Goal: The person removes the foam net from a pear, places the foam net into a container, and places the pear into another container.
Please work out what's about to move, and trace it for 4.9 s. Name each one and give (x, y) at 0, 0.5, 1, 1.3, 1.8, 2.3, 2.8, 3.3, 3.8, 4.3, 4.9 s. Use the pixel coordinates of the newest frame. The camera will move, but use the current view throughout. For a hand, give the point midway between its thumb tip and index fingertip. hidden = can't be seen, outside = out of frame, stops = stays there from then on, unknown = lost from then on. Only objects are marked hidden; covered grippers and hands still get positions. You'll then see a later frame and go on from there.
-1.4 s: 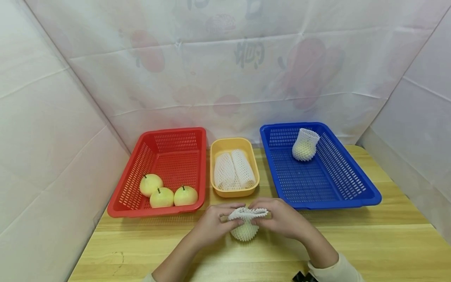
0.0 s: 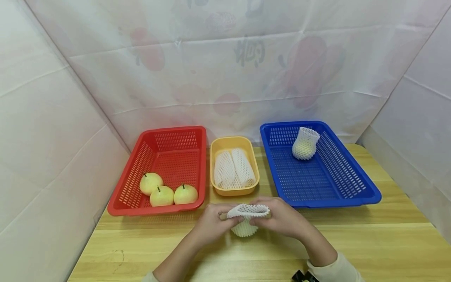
yellow pear: (245, 226) (243, 226) (243, 227) (243, 227) (243, 228) (243, 228) (245, 226) (242, 224) (237, 226) (231, 227) (233, 226)
white foam net: (246, 217) (246, 213) (247, 209) (246, 208) (245, 204) (245, 203) (253, 194) (252, 172) (237, 153) (229, 151) (227, 152)
left hand: (248, 218) (248, 217) (248, 218) (245, 215) (241, 212) (243, 211) (254, 219) (254, 224) (248, 228) (243, 229) (244, 228)
right hand: (251, 220) (251, 218) (252, 217) (253, 218) (258, 217) (260, 210) (267, 196) (264, 175) (248, 147) (240, 142) (238, 143)

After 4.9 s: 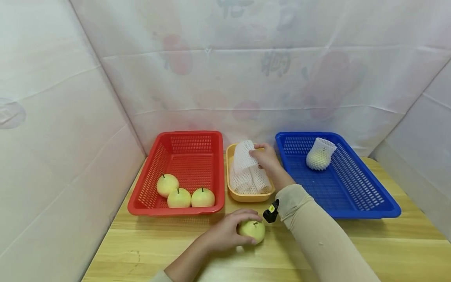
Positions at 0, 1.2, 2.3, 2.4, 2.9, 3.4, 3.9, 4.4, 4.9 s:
yellow pear: (252, 231) (252, 231) (253, 232) (253, 231) (251, 221) (254, 223) (252, 215) (249, 210) (244, 203)
left hand: (263, 234) (263, 235) (263, 234) (263, 234) (259, 217) (258, 217) (257, 214) (252, 208) (246, 201)
right hand: (255, 149) (245, 169) (242, 166) (241, 168) (241, 196) (249, 215) (253, 211) (250, 208) (247, 205)

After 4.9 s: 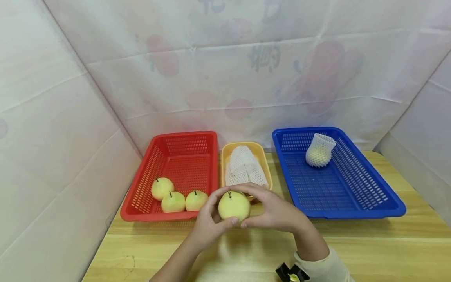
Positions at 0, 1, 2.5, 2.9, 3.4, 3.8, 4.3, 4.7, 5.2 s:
yellow pear: (234, 207) (210, 186) (182, 170) (185, 177) (189, 181) stops
left hand: (237, 205) (214, 185) (188, 167) (191, 176) (195, 181) stops
right hand: (237, 209) (208, 189) (203, 203) (202, 214) stops

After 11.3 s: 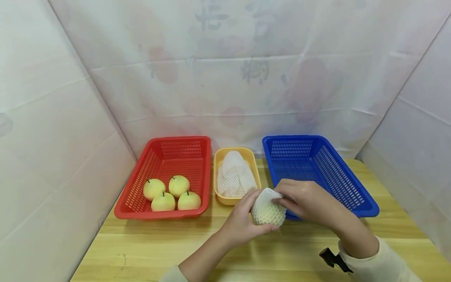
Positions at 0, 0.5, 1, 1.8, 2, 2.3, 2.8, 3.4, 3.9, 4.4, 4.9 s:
yellow pear: (268, 213) (260, 222) (249, 225) (243, 229) stops
white foam net: (268, 208) (262, 215) (251, 219) (244, 223) (244, 223) (244, 223) (244, 223) (244, 225) (244, 225) (244, 223) (244, 220)
left hand: (278, 210) (269, 218) (258, 224) (249, 229) (249, 230) (249, 230) (250, 229) (248, 222) stops
right hand: (278, 204) (268, 211) (256, 223) (246, 224) (243, 226) (243, 225) (244, 225) (249, 221) (248, 219) stops

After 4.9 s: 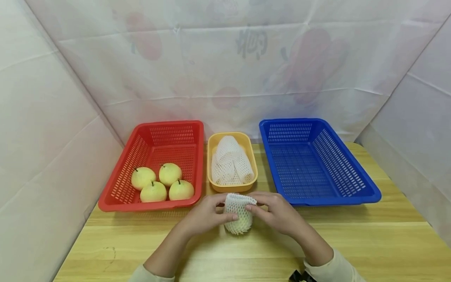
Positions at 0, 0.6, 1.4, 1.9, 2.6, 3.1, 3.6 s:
white foam net: (239, 212) (240, 212) (243, 207) (243, 204) (243, 203) stops

